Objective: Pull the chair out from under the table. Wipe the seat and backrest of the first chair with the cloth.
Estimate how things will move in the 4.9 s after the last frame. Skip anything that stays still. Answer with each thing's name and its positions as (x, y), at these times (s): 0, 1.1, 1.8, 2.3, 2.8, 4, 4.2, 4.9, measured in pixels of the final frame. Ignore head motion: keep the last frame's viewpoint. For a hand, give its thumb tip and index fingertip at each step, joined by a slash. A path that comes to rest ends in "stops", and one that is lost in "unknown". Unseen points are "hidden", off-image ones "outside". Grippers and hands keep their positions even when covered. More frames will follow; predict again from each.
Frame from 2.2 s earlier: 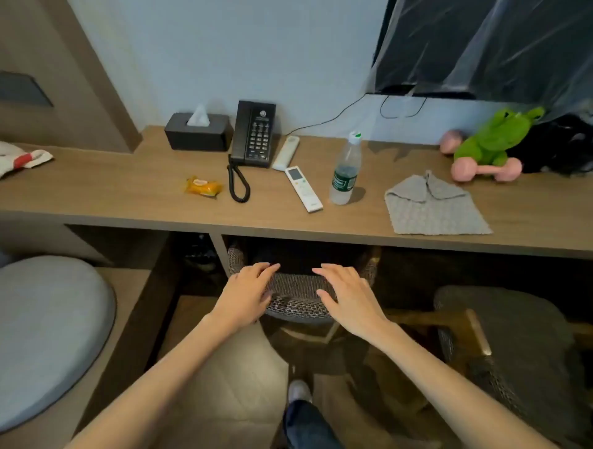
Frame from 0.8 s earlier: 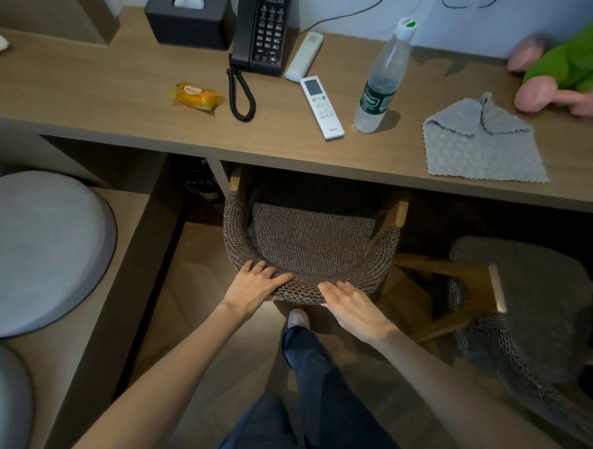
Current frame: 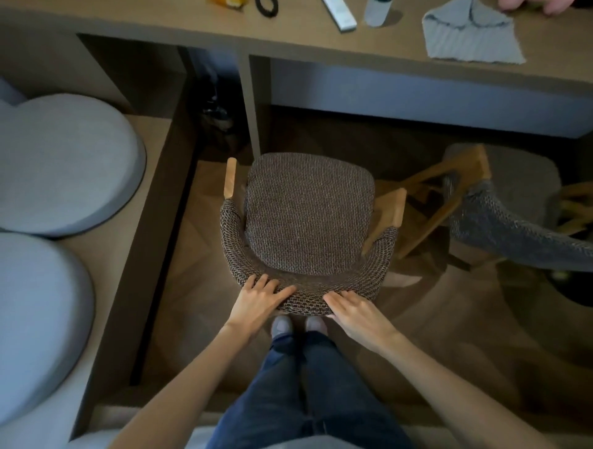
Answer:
woven brown chair with wooden arms: (309, 227) (316, 239) (308, 268) (290, 336) (295, 293) stops
left hand: (262, 331)/(288, 289) (317, 312)/(271, 313) (293, 374)/(263, 369) outside outside (492, 61)/(488, 34) (475, 37)/(475, 17) (449, 43)/(448, 39)
right hand: (331, 319)/(328, 296) (351, 336)/(329, 307) (343, 388)/(314, 362) outside outside/(332, 442) (520, 85)/(510, 75) (509, 53)/(501, 47) (484, 43)/(478, 43)

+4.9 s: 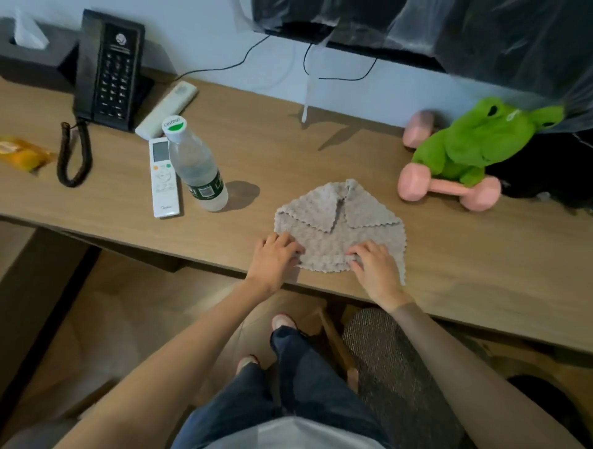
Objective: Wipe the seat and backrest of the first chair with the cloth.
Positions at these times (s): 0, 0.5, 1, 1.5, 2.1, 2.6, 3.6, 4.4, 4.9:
light grey textured cloth: (340, 229) (206, 267) outside outside outside outside outside outside outside
left hand: (299, 255)/(303, 245) (162, 282)/(163, 271) outside outside outside outside outside outside outside
right hand: (349, 260)/(346, 253) (229, 258)/(226, 259) outside outside outside outside outside outside outside

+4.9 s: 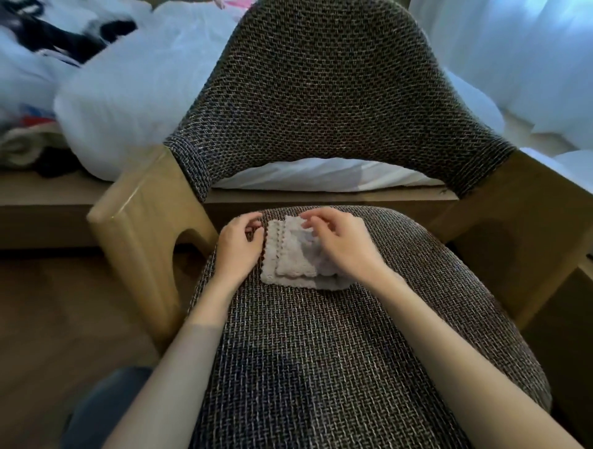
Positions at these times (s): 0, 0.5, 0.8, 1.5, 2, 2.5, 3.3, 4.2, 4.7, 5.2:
light grey textured cloth: (304, 253) (307, 251) (303, 249) (290, 252) (291, 239) (276, 216) (322, 200) (353, 206) (378, 209) (298, 249)
left hand: (260, 228)/(262, 214) (297, 235)/(279, 246) (284, 230)/(280, 236) (242, 234)/(250, 219) (242, 237)/(244, 219) (245, 238)/(232, 213) (272, 243)/(263, 224) (260, 241)/(250, 225) stops
right hand: (310, 215)/(300, 212) (317, 256)/(323, 226) (326, 245)/(320, 218) (277, 262)/(279, 230) (282, 227)/(287, 227) (252, 219)/(256, 210) (319, 204)/(320, 197) (344, 203)/(348, 208) (376, 212)/(382, 206) (286, 253)/(291, 252)

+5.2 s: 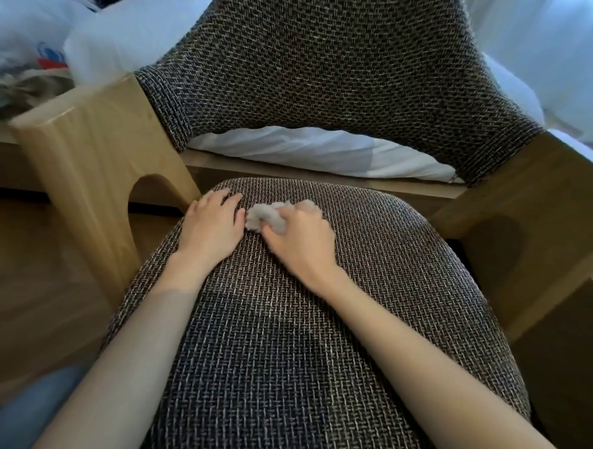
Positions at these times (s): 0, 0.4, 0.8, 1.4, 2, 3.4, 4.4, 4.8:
light grey textured cloth: (276, 217) (397, 203) (357, 229) (381, 225) (375, 261) (430, 330) (312, 222) (308, 391)
left hand: (242, 207)/(238, 190) (268, 222)/(270, 202) (284, 231)/(287, 210) (288, 233)/(292, 212) (298, 239)/(300, 216) (329, 260)/(330, 235) (245, 249)/(246, 225) (242, 252)/(244, 229)
right hand: (261, 218)/(270, 220) (391, 204)/(401, 198) (350, 233)/(355, 222) (376, 228)/(374, 213) (368, 267)/(370, 247) (424, 339)/(426, 320) (307, 220)/(308, 208) (312, 408)/(299, 377)

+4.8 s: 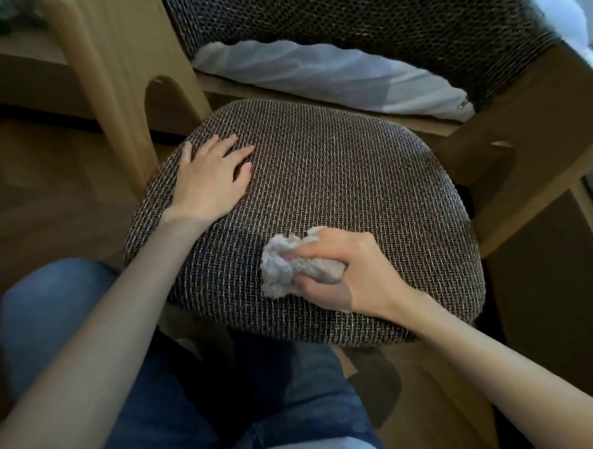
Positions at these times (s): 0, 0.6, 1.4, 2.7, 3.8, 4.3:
light grey textured cloth: (296, 265) (295, 100) (272, 140) (233, 107) (252, 276) (386, 278)
left hand: (248, 161)/(251, 143) (223, 163)/(227, 141) (209, 171)/(213, 151) (130, 160)/(113, 139) (211, 192)/(224, 182) (351, 186)/(361, 170)
right hand: (298, 276)/(290, 256) (293, 89)/(299, 90) (267, 137)/(270, 122) (211, 93)/(225, 100) (251, 288)/(229, 273) (384, 293)/(365, 276)

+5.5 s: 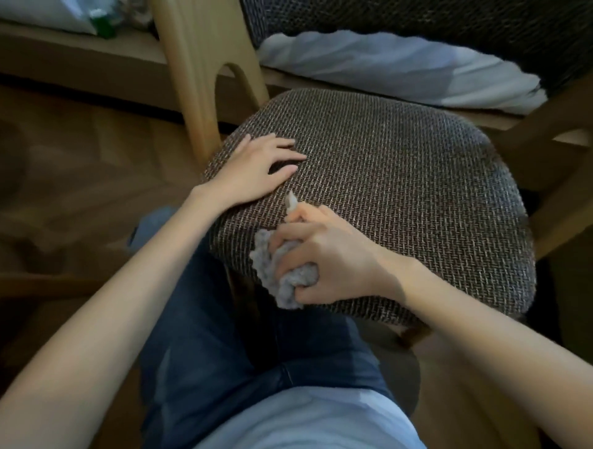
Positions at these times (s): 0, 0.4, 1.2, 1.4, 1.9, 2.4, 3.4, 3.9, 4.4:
light grey textured cloth: (285, 264) (451, 280) (413, 131) (412, 146) outside (412, 1) outside outside (345, 18)
left hand: (296, 163)/(307, 152) (397, 177)/(412, 164) (358, 136)/(362, 120) (366, 129)/(362, 112) (374, 123)/(373, 102) (376, 103)/(377, 90) (354, 92)/(355, 82) (351, 91)/(356, 83) (330, 90)/(333, 79)
right hand: (286, 291)/(277, 281) (438, 303)/(428, 290) (407, 130)/(417, 118) (404, 136)/(410, 125) outside (396, 20)/outside outside outside (336, 27)/(341, 1)

